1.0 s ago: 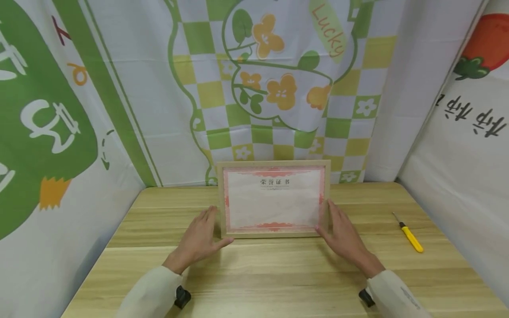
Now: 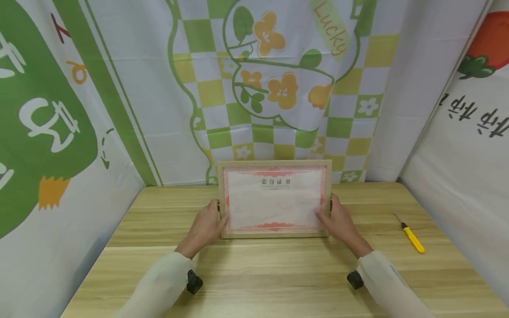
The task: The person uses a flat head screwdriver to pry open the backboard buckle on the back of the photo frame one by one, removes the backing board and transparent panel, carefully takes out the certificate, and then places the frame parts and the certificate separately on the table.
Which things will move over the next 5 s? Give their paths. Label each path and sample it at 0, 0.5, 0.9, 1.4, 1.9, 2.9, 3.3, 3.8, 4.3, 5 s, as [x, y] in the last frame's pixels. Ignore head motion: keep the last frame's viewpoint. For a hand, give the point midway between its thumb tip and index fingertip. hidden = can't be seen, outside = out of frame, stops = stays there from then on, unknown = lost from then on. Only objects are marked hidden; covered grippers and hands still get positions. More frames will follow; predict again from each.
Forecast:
wooden photo frame: [274, 200] [275, 199] [274, 200] [274, 203] [274, 226] [272, 232] [272, 241] stops
left hand: [218, 207] [218, 206] [217, 207] [215, 209] [214, 219] [211, 223] [215, 229] stops
right hand: [314, 200] [316, 199] [315, 201] [315, 205] [314, 216] [315, 221] [313, 225] [312, 226] [312, 228] [382, 211]

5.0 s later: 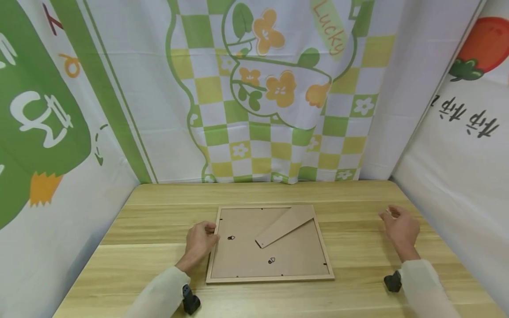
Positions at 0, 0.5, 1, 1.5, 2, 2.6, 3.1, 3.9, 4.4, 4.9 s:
yellow-handled screwdriver: [401, 230] [400, 228] [387, 225] [352, 208] [312, 207] [278, 219] [263, 221] [247, 220] [242, 218] [232, 206]
right hand: [375, 208] [390, 229] [379, 226] [345, 208] [305, 207] [273, 217] [259, 219] [244, 220] [239, 218] [223, 206]

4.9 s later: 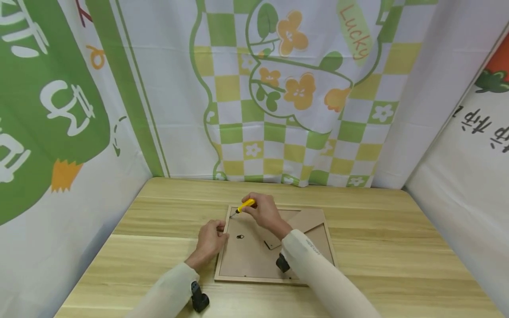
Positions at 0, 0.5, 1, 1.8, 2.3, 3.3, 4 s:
yellow-handled screwdriver: [245, 205] [242, 205] [263, 216] [273, 212] stops
left hand: [220, 228] [220, 228] [221, 222] [230, 208] [234, 213] [222, 228] [218, 243]
right hand: [235, 205] [232, 205] [257, 213] [266, 211] stops

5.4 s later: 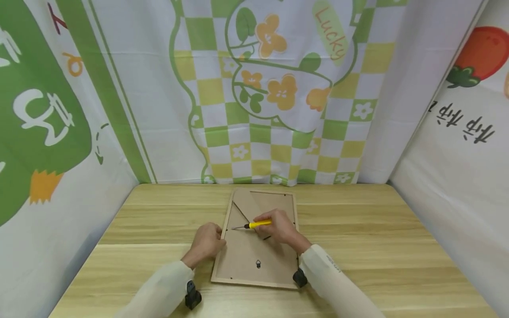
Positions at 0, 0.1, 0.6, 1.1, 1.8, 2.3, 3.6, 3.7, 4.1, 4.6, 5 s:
yellow-handled screwdriver: [254, 225] [254, 225] [253, 227] [253, 227] [253, 229] [252, 229] [240, 222] [237, 222] [248, 223] stops
right hand: [249, 223] [249, 224] [248, 225] [247, 226] [248, 227] [246, 227] [228, 224] [225, 224] [239, 220] stops

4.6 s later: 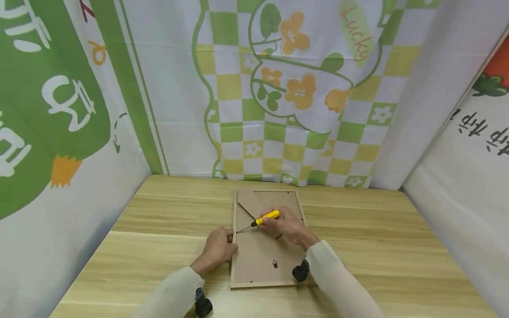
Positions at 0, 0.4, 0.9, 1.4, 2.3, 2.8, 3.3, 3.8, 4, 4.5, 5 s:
yellow-handled screwdriver: [261, 221] [260, 222] [249, 219] [237, 219] [265, 224] [277, 225] [290, 220] [288, 221] [288, 221] [286, 219] [284, 220]
left hand: [225, 245] [226, 244] [227, 245] [227, 244] [229, 237] [227, 226] [250, 220] [252, 220] [250, 222] [247, 226] [244, 228]
right hand: [254, 217] [254, 218] [238, 219] [227, 221] [257, 223] [270, 223] [284, 219] [283, 219] [282, 219] [280, 218] [277, 217]

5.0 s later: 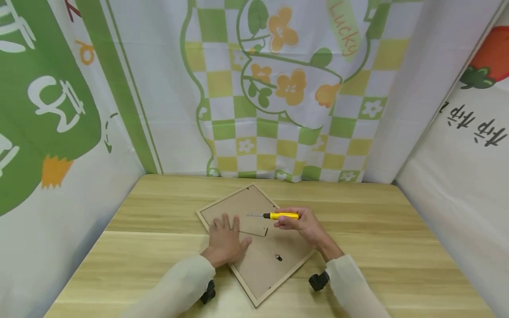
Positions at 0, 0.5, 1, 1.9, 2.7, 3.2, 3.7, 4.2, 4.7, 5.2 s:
wooden photo frame: [256, 238] [256, 238] [254, 237] [255, 234] [255, 227] [254, 226] [253, 228] [252, 231] [256, 235] [256, 235]
yellow-handled screwdriver: [276, 216] [282, 214] [280, 215] [282, 216] [281, 216] [274, 215] [254, 212] [247, 211] [243, 210] [240, 210]
left hand: [238, 225] [244, 228] [245, 229] [213, 213] [197, 220] [196, 224] [195, 228] [195, 232] stops
right hand: [270, 213] [277, 213] [275, 213] [278, 214] [275, 215] [267, 214] [247, 211] [241, 211] [237, 210] [234, 210]

